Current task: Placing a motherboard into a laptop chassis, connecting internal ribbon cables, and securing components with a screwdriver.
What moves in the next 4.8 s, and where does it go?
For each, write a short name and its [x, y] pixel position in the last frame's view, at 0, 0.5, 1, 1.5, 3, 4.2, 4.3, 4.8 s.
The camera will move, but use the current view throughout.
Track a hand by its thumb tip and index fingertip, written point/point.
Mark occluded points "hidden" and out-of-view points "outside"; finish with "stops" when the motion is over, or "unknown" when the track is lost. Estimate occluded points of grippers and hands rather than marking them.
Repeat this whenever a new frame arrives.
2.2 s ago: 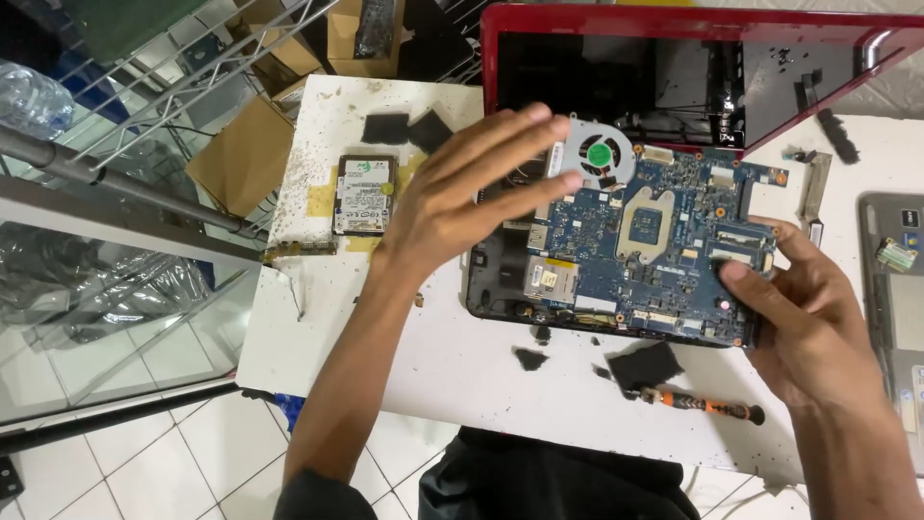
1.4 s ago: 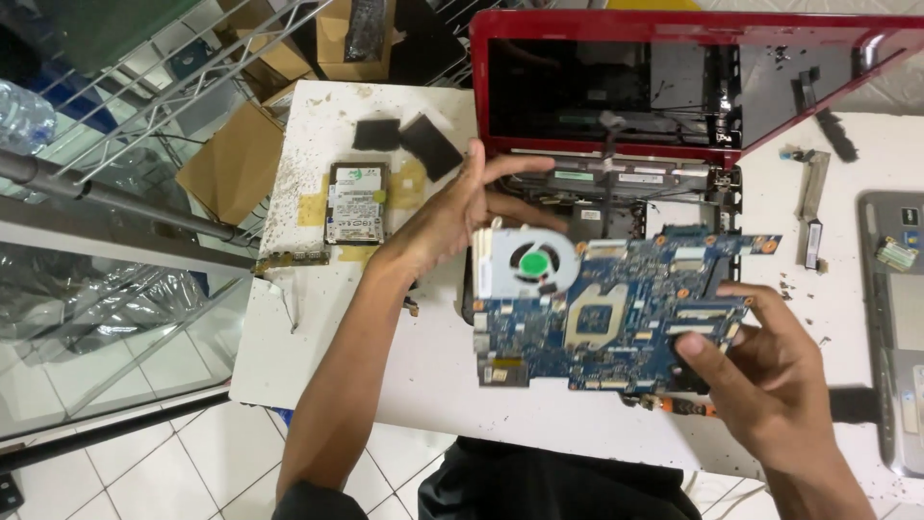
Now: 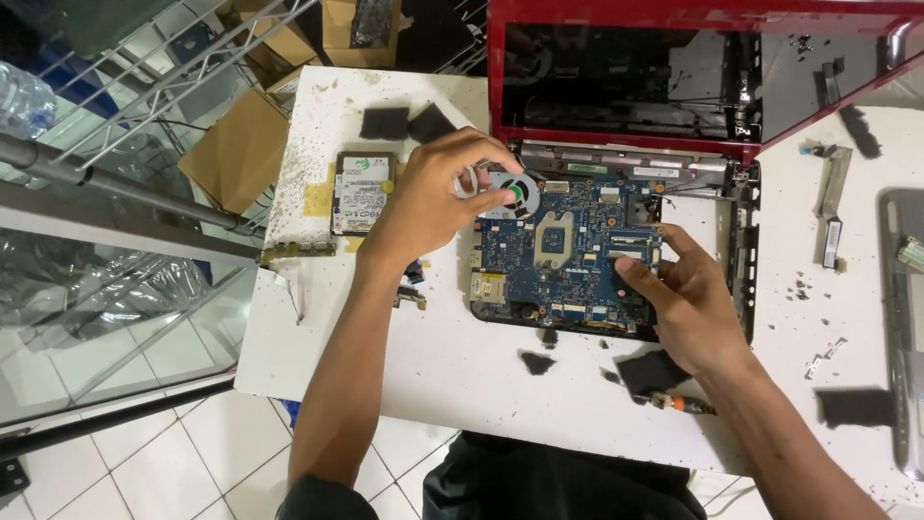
left hand: [513, 199]/[517, 174] [514, 236]/[521, 199] [512, 241]/[517, 186] [507, 242]/[507, 169] [554, 395]/[582, 324] [584, 360]/[595, 327] [586, 359]/[593, 329] [570, 362]/[588, 325]
right hand: [626, 262]/[648, 225] [631, 269]/[644, 239] [634, 275]/[643, 251] [621, 269]/[640, 242] [648, 254]/[659, 229] [662, 260]/[659, 230] [661, 260]/[661, 229] [656, 264]/[667, 229]

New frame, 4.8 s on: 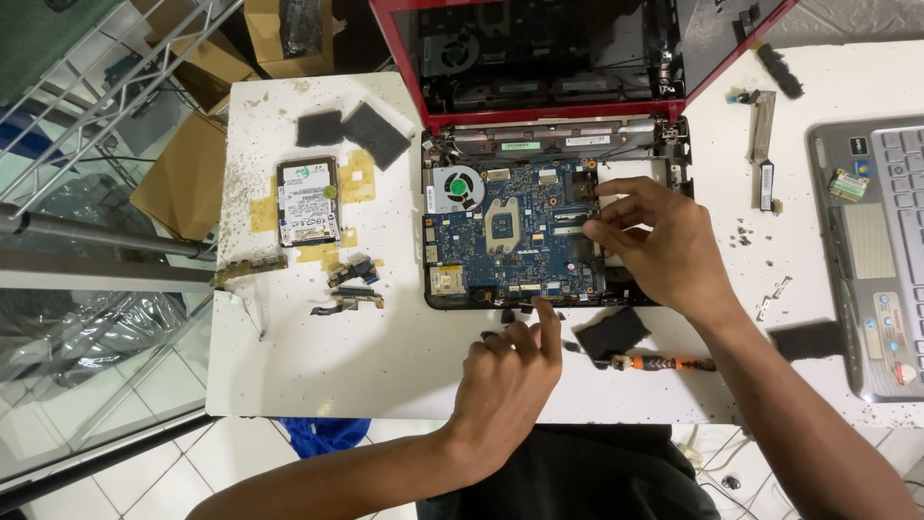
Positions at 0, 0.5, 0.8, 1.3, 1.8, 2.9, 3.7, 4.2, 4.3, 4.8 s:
left hand: [522, 338]/[533, 299] [516, 339]/[533, 299] [513, 327]/[527, 292] [558, 202]/[543, 157] [460, 170]/[485, 147] [456, 176]/[471, 161] [460, 175]/[469, 173] [471, 164]/[478, 170] [474, 161]/[472, 172] [468, 161]/[479, 161]
right hand: [588, 230]/[595, 195] [584, 237]/[591, 219] [588, 215]/[591, 204] [606, 185]/[606, 185] [592, 167]/[607, 157] [595, 157]/[593, 149] [584, 175]/[581, 151] [584, 169]/[586, 154] [583, 170]/[586, 157] [585, 172]/[587, 163]

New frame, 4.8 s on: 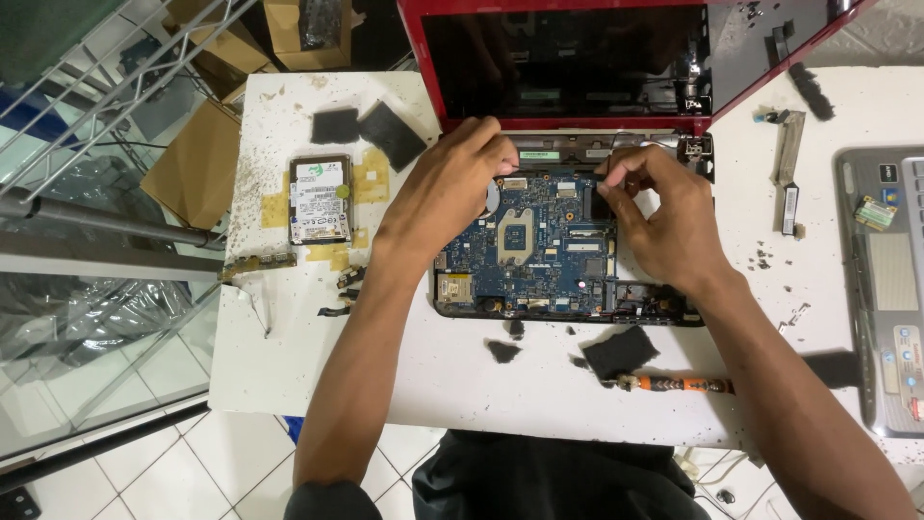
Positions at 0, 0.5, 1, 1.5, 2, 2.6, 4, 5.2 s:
left hand: [489, 169]/[500, 171] [491, 165]/[487, 173] [472, 151]/[481, 154] [450, 157]/[461, 160] [436, 167]/[460, 176] [454, 160]/[469, 158] [457, 160]/[457, 148] [465, 156]/[452, 150]
right hand: [609, 189]/[613, 180] [605, 186]/[609, 182] [610, 191]/[610, 186] [609, 191]/[611, 188] [609, 190]/[611, 188] [612, 196]/[617, 187] [615, 203]/[629, 204] [612, 200]/[626, 204]

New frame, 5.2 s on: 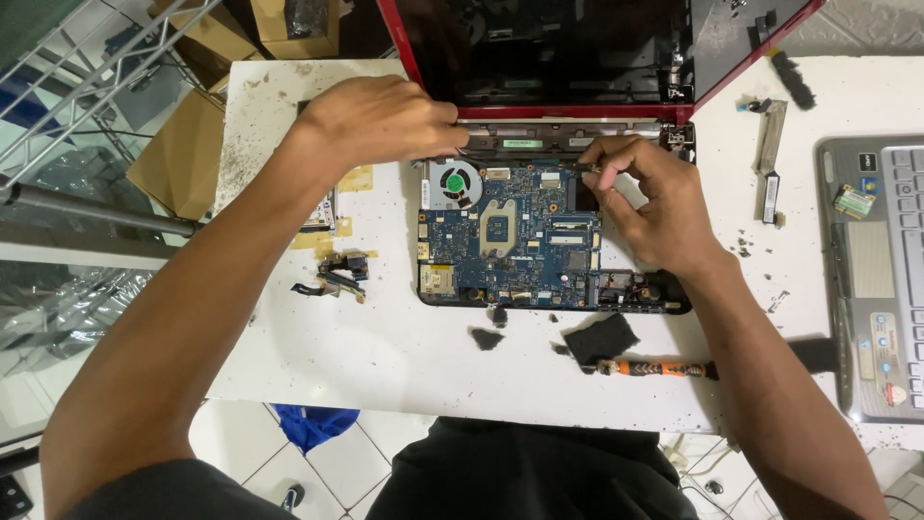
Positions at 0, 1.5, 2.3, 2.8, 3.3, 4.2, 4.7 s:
left hand: [447, 141]/[433, 135] [445, 150]/[437, 164] [480, 156]/[485, 157] [468, 146]/[483, 149] [471, 140]/[464, 162] [468, 149]/[473, 169] [441, 163]/[442, 163]
right hand: [590, 183]/[603, 187] [588, 189]/[595, 185] [589, 192]/[603, 186] [592, 195]/[602, 194] [591, 192]/[597, 190] [574, 182]/[586, 178] [581, 181]/[586, 179]

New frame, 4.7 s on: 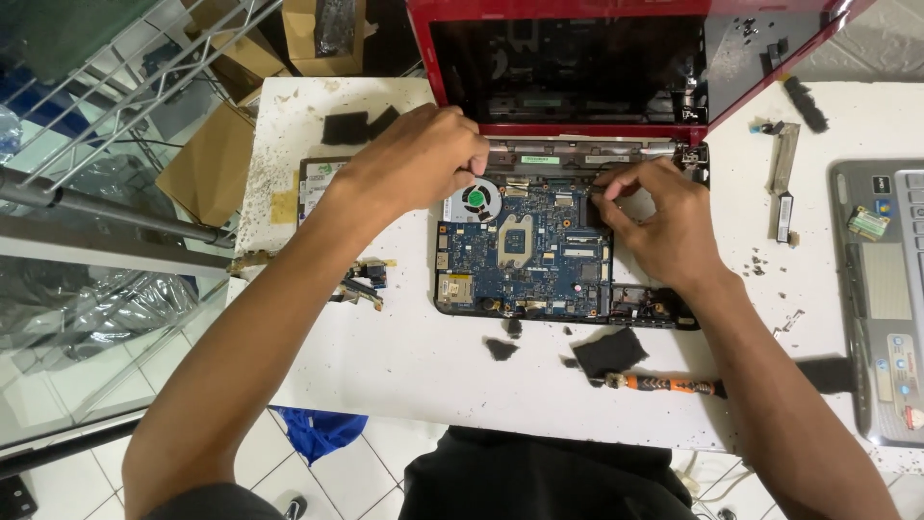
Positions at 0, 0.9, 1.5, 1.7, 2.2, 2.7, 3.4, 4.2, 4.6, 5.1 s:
blue laptop motherboard with fan: [524, 247] [523, 248] [526, 248] [525, 249] [523, 247] [518, 248] [514, 246] [510, 250] [511, 249] [507, 241]
left hand: [465, 180]/[466, 180] [460, 175]/[477, 188] [434, 177]/[485, 174] [447, 177]/[488, 178] [437, 176]/[471, 178] [428, 154]/[444, 134] [430, 174]/[441, 151] [438, 180]/[448, 166] [438, 182]/[443, 165] [422, 174]/[434, 155]
right hand: [601, 199]/[606, 198] [604, 201]/[603, 204] [614, 200]/[615, 202] [607, 192]/[618, 197] [608, 191]/[626, 199] [608, 194]/[622, 196] [598, 197]/[601, 185] [620, 282]/[606, 276] [573, 339]/[588, 348] [549, 320]/[568, 327]

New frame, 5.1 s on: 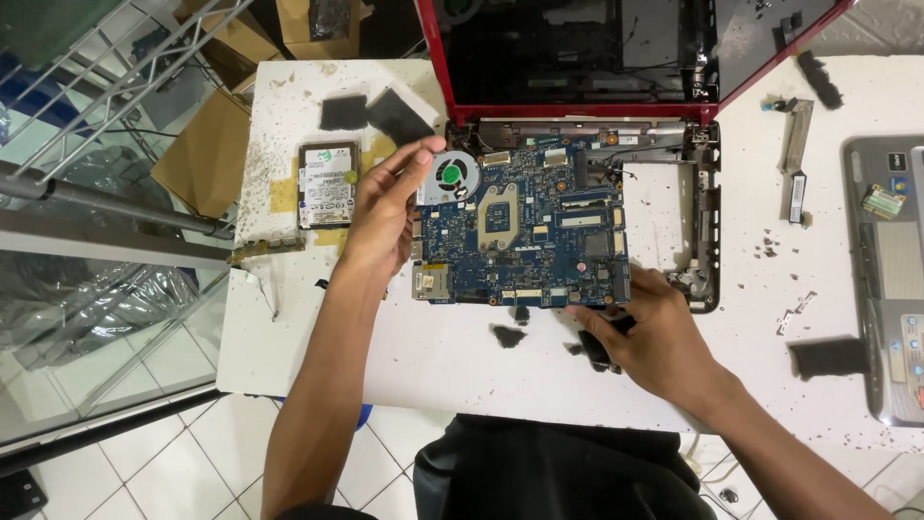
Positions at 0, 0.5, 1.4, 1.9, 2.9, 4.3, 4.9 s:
left hand: [429, 159]/[441, 139] [419, 155]/[430, 134] [421, 155]/[430, 133] [419, 155]/[428, 133] [413, 152]/[424, 127] stops
right hand: [563, 308]/[582, 314] [589, 320]/[574, 315] [575, 326]/[572, 324] [551, 310]/[573, 325] [528, 298]/[549, 327] [523, 313]/[543, 294] [563, 262]/[541, 290]

